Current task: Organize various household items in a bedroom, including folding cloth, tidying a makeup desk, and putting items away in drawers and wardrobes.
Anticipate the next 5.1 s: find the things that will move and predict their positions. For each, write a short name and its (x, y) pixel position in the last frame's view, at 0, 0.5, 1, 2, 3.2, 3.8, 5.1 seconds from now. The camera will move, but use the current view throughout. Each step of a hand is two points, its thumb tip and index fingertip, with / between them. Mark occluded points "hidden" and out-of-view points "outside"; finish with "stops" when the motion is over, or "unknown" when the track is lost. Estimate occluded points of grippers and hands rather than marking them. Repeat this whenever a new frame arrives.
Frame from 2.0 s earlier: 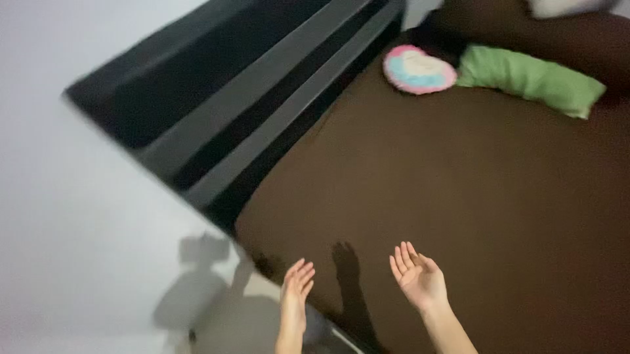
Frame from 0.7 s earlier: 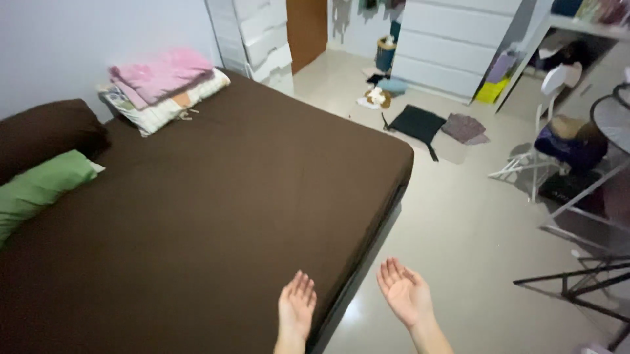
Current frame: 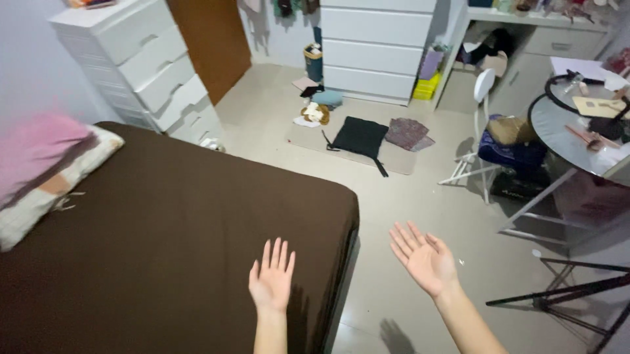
white folding chair: (487, 143) (487, 143) (487, 143) (487, 143) (442, 112) (448, 94) (448, 94)
small tan bag: (509, 130) (509, 130) (509, 130) (509, 130) (509, 130) (469, 128) (481, 121)
folded blue patterned mat: (510, 152) (510, 152) (510, 152) (510, 152) (510, 152) (510, 152) (481, 137)
left hand: (255, 259)/(269, 238) (337, 185)/(347, 176) (362, 134)/(363, 131) (397, 47)/(403, 48) (441, 84)/(440, 89) (451, 76)/(443, 77) (467, 115)/(457, 117)
right hand: (426, 235)/(407, 221) (465, 166)/(451, 159) (435, 113)/(422, 113) (465, 73)/(458, 72) (436, 109)/(433, 111) (473, 110)/(483, 129) (458, 104)/(485, 106)

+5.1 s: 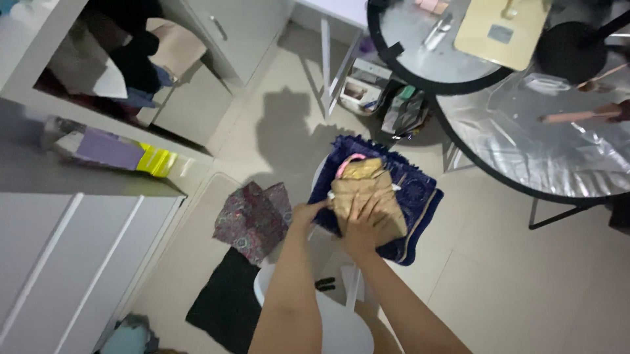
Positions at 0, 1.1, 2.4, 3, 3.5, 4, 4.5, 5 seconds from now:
small tan bag: (368, 199) hidden outside hidden hidden (315, 255) (318, 235) (322, 266)
folded blue patterned mat: (386, 202) (372, 163) (232, 287) (259, 315) (198, 309) (310, 188) (318, 183) (334, 195)
black seat cushion: (226, 300) (226, 300) (230, 319) (174, 345) (53, 305) (157, 247) (182, 186) (242, 181)
left hand: (329, 202)/(315, 208) outside/(153, 346) (223, 339)/(222, 351) outside (96, 343)/(86, 347) (133, 272)/(121, 273) (168, 211)/(153, 208) (204, 204)/(204, 181)
right hand: (333, 240)/(359, 195) (372, 173)/(385, 150) (230, 311)/(237, 301) (260, 340)/(271, 324) (234, 347)/(243, 320) (334, 198)/(329, 192) (337, 199)/(334, 196) (351, 220)/(348, 214)

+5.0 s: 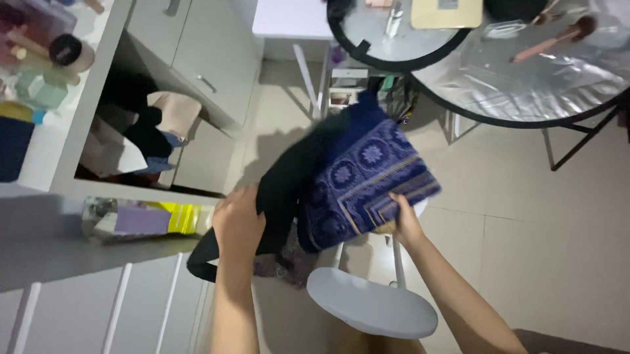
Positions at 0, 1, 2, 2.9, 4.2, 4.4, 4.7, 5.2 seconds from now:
small tan bag: (385, 227) outside outside (396, 244) (379, 184) (378, 184) (378, 190) (407, 137)
folded blue patterned mat: (366, 179) (604, 307) (582, 273) (430, 184) (406, 189) stops
black seat cushion: (285, 182) (391, 186) (395, 181) (403, 128) stops
beige scrunchie: hidden hidden hidden hidden hidden (412, 213) (410, 206) (425, 193)
left hand: (262, 207)/(257, 186) (297, 196)/(288, 176) (377, 233)/(376, 216) (352, 202)/(335, 189) (343, 198)/(327, 187) (359, 207)/(339, 192) (363, 204)/(348, 194) (323, 217)/(313, 211)
right hand: (392, 193)/(386, 190) (579, 347)/(576, 329) (588, 346)/(567, 320) (401, 226)/(403, 216) (403, 210)/(403, 205) (409, 212)/(413, 217) (421, 225)/(420, 220) (418, 208)/(437, 200)

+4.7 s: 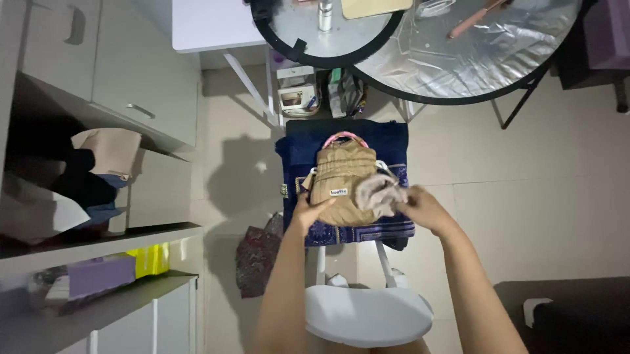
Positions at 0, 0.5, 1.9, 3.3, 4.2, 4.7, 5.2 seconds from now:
white folding chair: (362, 275) (362, 275) (373, 204) (370, 195) stops
small tan bag: (345, 184) (355, 125) stops
beige scrunchie: (379, 194) (391, 178) (437, 135) hidden hidden hidden hidden
left hand: (334, 201)/(317, 193) (296, 223)/(285, 218) (333, 202)/(332, 197) (450, 83)/(445, 48) (475, 49)/(481, 29) (475, 49)/(478, 36) (482, 17)/(466, 14)
right hand: (393, 209)/(391, 204) (388, 193)/(403, 180) (415, 258)/(397, 232) (490, 81)/(490, 61) outside outside outside

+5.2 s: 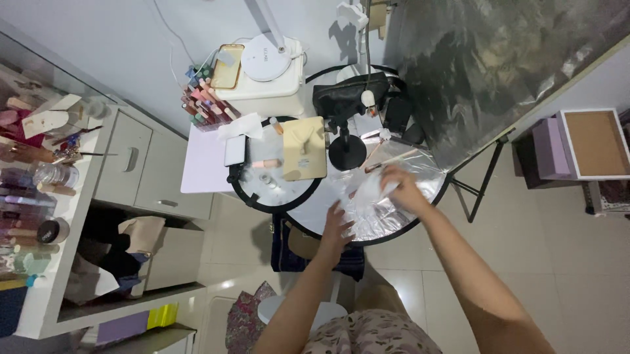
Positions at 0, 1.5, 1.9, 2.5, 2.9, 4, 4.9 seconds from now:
white tissue: (366, 190) (337, 221) (342, 218) (311, 232) hidden hidden hidden
left hand: (346, 214)/(346, 203) (324, 203)/(335, 210) (333, 205)/(347, 207) (305, 215)/(308, 224) (269, 204)/(291, 211) (270, 209)/(269, 219) (263, 208)/(262, 217)
right hand: (383, 193)/(381, 188) (389, 142)/(389, 142) (338, 225)/(336, 215) (299, 235)/(301, 219) (256, 235)/(253, 211) (263, 236)/(260, 230) (324, 136)/(328, 137)

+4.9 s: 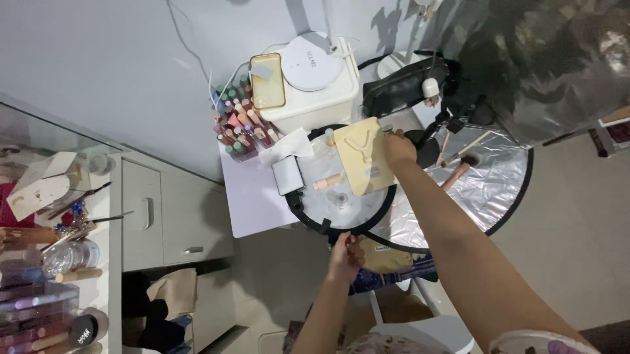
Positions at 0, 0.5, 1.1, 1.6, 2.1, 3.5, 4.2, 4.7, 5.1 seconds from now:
pink cosmetic tube: (328, 182) (328, 182) (316, 180) (323, 144) (326, 142) outside outside outside outside
beige foundation bottle with white cap: (330, 138) (330, 138) (330, 138) hidden hidden outside outside outside outside
left hand: (346, 232)/(351, 243) (344, 231)/(347, 240) (339, 230)/(344, 239) (337, 229)/(342, 237) (327, 226)/(330, 233) outside outside outside outside
right hand: (387, 137)/(389, 137) (375, 148)/(370, 139) (314, 185)/(317, 179) (320, 149)/(324, 138) (324, 148)/(326, 139) outside outside outside outside

